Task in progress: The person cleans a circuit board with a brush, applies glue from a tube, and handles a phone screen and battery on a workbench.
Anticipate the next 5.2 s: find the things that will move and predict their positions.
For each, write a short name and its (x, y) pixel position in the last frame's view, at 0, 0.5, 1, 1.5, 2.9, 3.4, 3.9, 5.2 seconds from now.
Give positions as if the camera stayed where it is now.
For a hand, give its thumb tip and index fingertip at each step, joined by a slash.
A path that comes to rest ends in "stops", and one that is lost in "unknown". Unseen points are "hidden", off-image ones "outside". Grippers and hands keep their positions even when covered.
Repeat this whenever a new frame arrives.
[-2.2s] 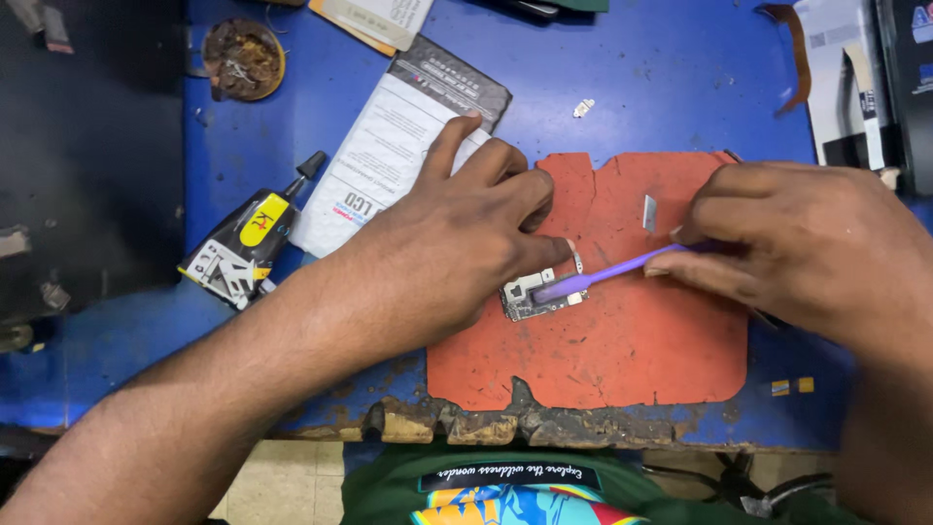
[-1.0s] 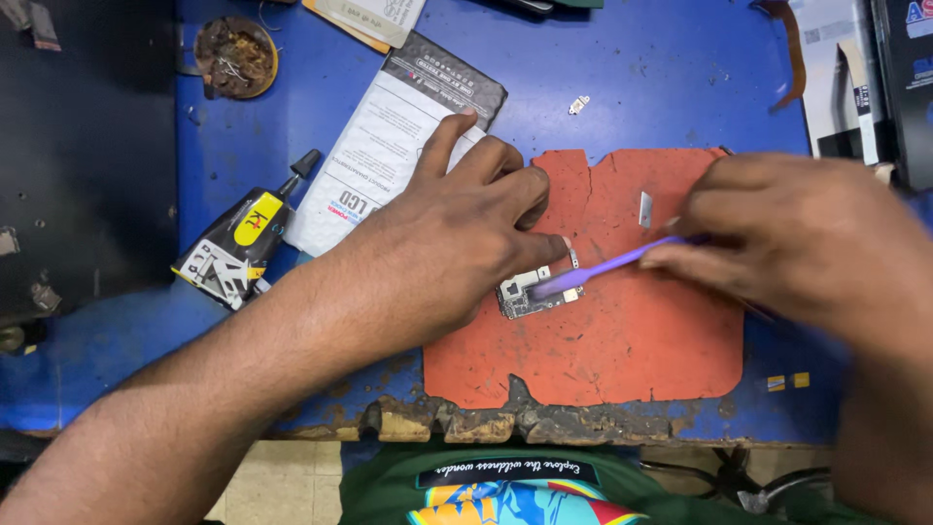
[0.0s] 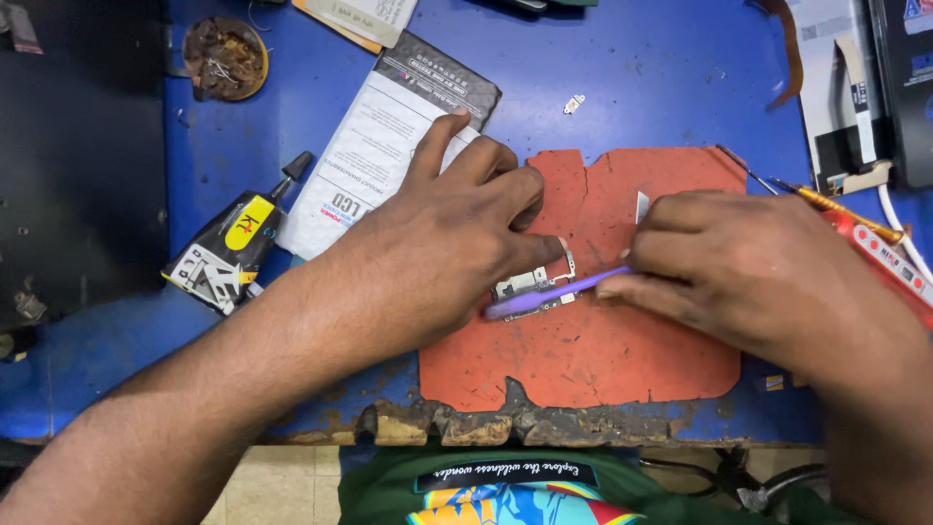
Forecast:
purple toothbrush: (588, 283) (620, 275) (614, 282) (594, 280) (622, 270) (608, 286) (592, 284) (587, 284)
right hand: (632, 292)/(679, 268) (641, 290)/(677, 261) (650, 290)/(689, 258) (640, 289)/(673, 256) (645, 287)/(679, 258) (646, 291)/(682, 261) (640, 294)/(675, 263) (631, 285)/(669, 249)

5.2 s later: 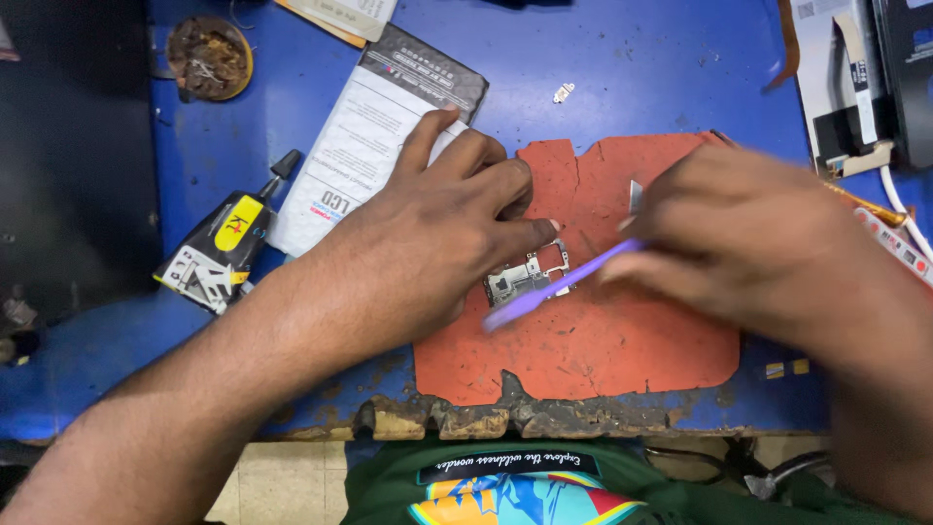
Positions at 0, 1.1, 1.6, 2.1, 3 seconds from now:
purple toothbrush: (580, 273) outside outside (546, 15) (615, 227)
left hand: (489, 253)/(544, 237) (530, 226)/(533, 214) (540, 218)/(540, 203) (536, 214)/(535, 207) (513, 211)/(516, 205)
right hand: (625, 273)/(661, 235) outside outside outside (691, 220)/(676, 195)

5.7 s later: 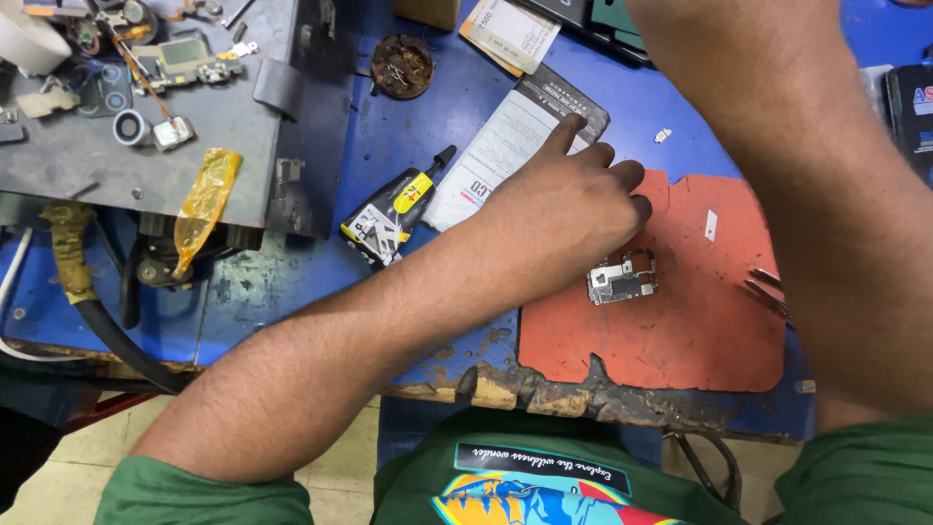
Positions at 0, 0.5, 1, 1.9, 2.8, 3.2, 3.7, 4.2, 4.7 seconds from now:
left hand: (604, 226)/(607, 221) (607, 228)/(605, 224) (604, 229)/(603, 228) (573, 251)/(602, 253) stops

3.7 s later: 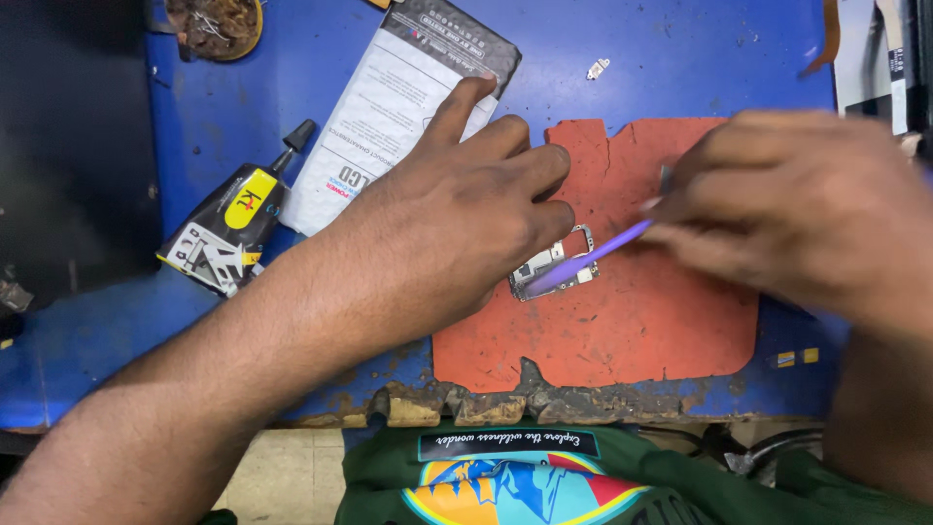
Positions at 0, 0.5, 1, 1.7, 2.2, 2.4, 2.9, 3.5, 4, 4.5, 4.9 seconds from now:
purple toothbrush: (612, 244) (624, 241) (646, 230) (608, 240) (717, 171) (736, 167) (788, 153) (859, 135) (612, 242) (635, 229) (599, 257)
left hand: (503, 242)/(536, 237) (506, 239)/(539, 235) (504, 238)/(538, 236) (500, 241)/(538, 235) (505, 242)/(538, 228) (489, 213)/(541, 192) (506, 218)/(537, 197) (520, 229)/(535, 211) (505, 248)/(563, 237) (497, 250)/(561, 235) (498, 257)/(563, 239)
right hand: (663, 238)/(675, 211) (671, 241)/(677, 211) (678, 225)/(688, 200) (662, 233)/(673, 204) (738, 187)/(754, 147) (803, 166)/(827, 124) (788, 184)/(813, 143) (795, 183)/(825, 136) (650, 243)/(675, 207) (653, 241)/(676, 212) (647, 259)/(672, 227)

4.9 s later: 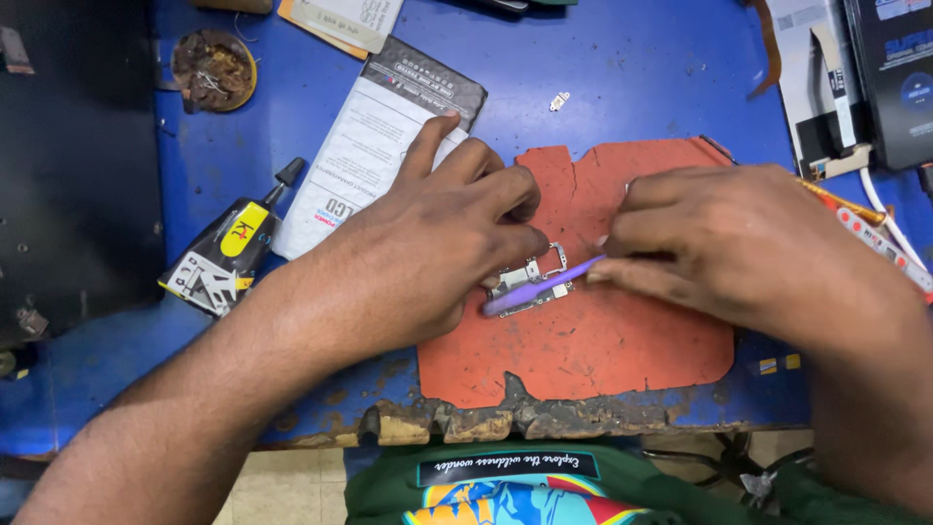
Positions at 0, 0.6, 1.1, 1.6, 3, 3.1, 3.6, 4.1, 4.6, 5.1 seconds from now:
purple toothbrush: (579, 271) (579, 271) (605, 267) (608, 264) (566, 275) (594, 262) (575, 272) (609, 250) (582, 270) (591, 266)

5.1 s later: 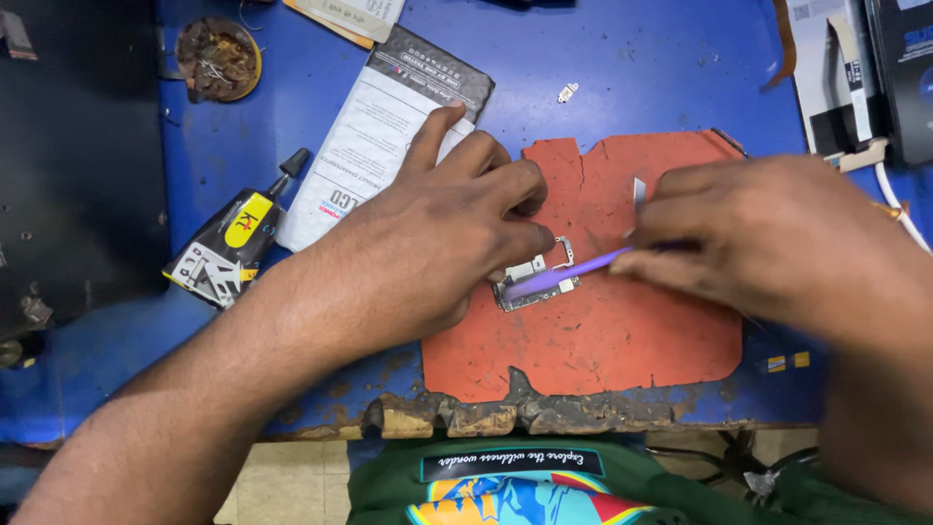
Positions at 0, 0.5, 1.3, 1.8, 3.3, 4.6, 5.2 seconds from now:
purple toothbrush: (601, 261) (636, 266) (634, 249) (606, 267) (597, 267) (633, 262) (622, 253)
left hand: (487, 257)/(541, 249) (484, 477)/(538, 465) outside/(507, 508) outside/(501, 507) (552, 208)/(516, 213) (556, 201)/(528, 202) (562, 203)/(530, 206)
right hand: (633, 270)/(660, 237) (651, 282)/(671, 244) (647, 265)/(670, 232) (638, 281)/(665, 241) (637, 277)/(659, 245) (649, 279)/(665, 244) (637, 272)/(653, 242)

